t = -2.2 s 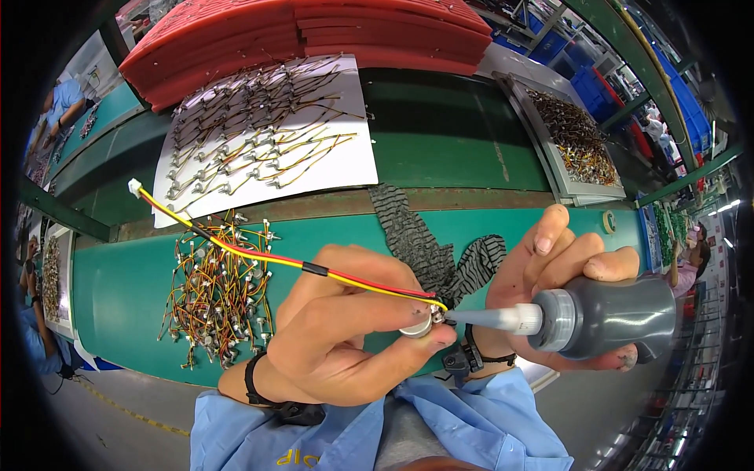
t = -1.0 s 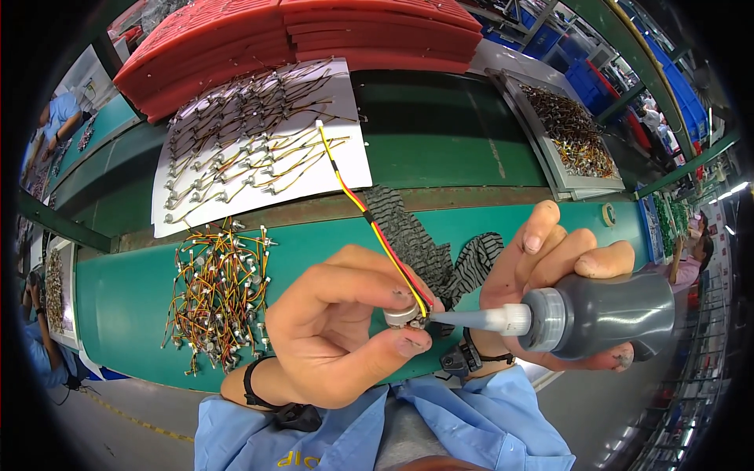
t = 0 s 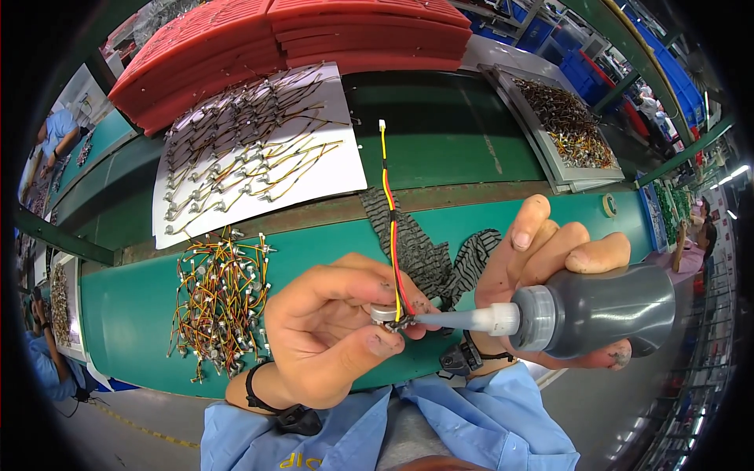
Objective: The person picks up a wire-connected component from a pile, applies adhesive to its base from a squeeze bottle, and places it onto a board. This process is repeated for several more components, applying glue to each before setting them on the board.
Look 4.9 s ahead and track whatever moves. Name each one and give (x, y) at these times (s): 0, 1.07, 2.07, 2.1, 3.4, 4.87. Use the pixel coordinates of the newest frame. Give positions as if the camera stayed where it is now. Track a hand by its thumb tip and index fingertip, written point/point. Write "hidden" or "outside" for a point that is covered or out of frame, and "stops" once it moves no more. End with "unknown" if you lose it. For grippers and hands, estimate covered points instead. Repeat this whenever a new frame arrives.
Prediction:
dark squeeze glue bottle: hidden (627, 277) (650, 238) (649, 238) (638, 216) (607, 198)
metal component with yellow and red wires: (392, 220) (437, 217) (295, 121) (296, 122) (324, 125) (324, 125)
left hand: (394, 346)/(381, 283) (377, 316)/(404, 269) (275, 131)/(287, 123) (273, 132)/(284, 123) (259, 302)/(255, 299) (355, 312)/(345, 299)

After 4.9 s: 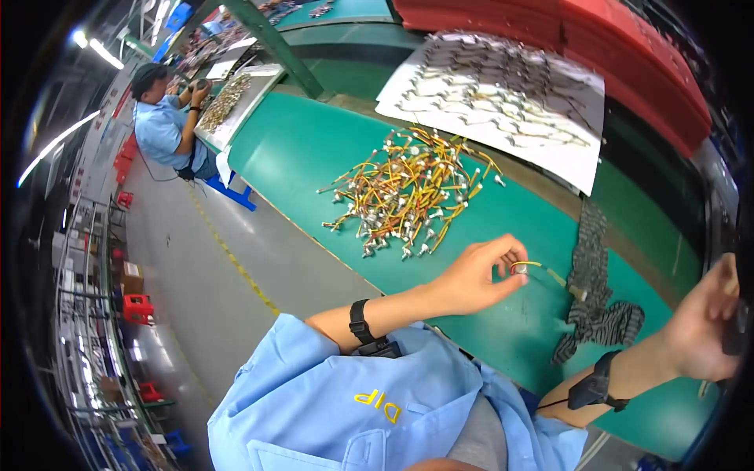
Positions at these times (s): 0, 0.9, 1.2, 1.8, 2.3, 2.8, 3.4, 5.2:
dark squeeze glue bottle: hidden (711, 321) (716, 296) (699, 350) (700, 348) (696, 357) (698, 355) hidden
metal component with yellow and red wires: (547, 271) (657, 279) (657, 268) (600, 183) (579, 199) (571, 200) (614, 202) (624, 207)
left hand: (521, 277)/(523, 260) (628, 335)/(636, 310) (621, 321)/(639, 306) (602, 243)/(608, 196) (608, 256)/(614, 220) (603, 267)/(608, 223) (607, 266)/(616, 219) (605, 258)/(622, 226)

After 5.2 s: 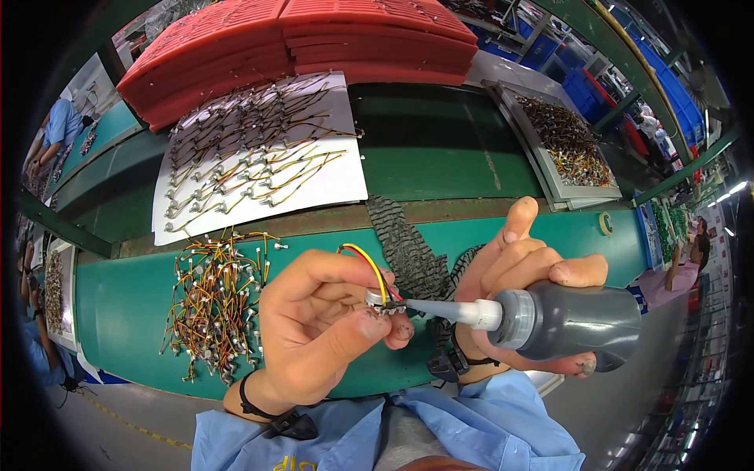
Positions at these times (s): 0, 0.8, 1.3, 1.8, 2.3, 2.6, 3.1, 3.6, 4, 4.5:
dark squeeze glue bottle: hidden (562, 321) (594, 295) (496, 300) (487, 275) (566, 283) (566, 369) (555, 360) stops
metal component with yellow and red wires: (365, 257) (378, 255) (378, 276) (417, 225) (420, 238) (422, 226) (297, 286) (300, 371) (303, 369) (295, 334)
left hand: (372, 321)/(373, 279) (367, 313)/(391, 265) (369, 318)/(399, 272) (418, 248)/(419, 234) (422, 270)/(423, 260) (428, 263)/(428, 241) (361, 315)/(337, 294) (371, 330)/(345, 335) (374, 329)/(346, 336) (377, 334)/(354, 325)

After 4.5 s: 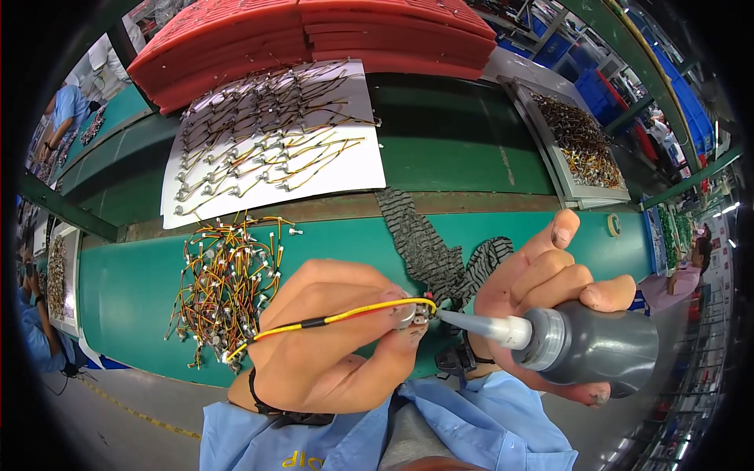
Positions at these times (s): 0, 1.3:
metal component with yellow and red wires: (330, 319) (403, 251)
left hand: (412, 320)/(395, 309) (399, 317)/(413, 269)

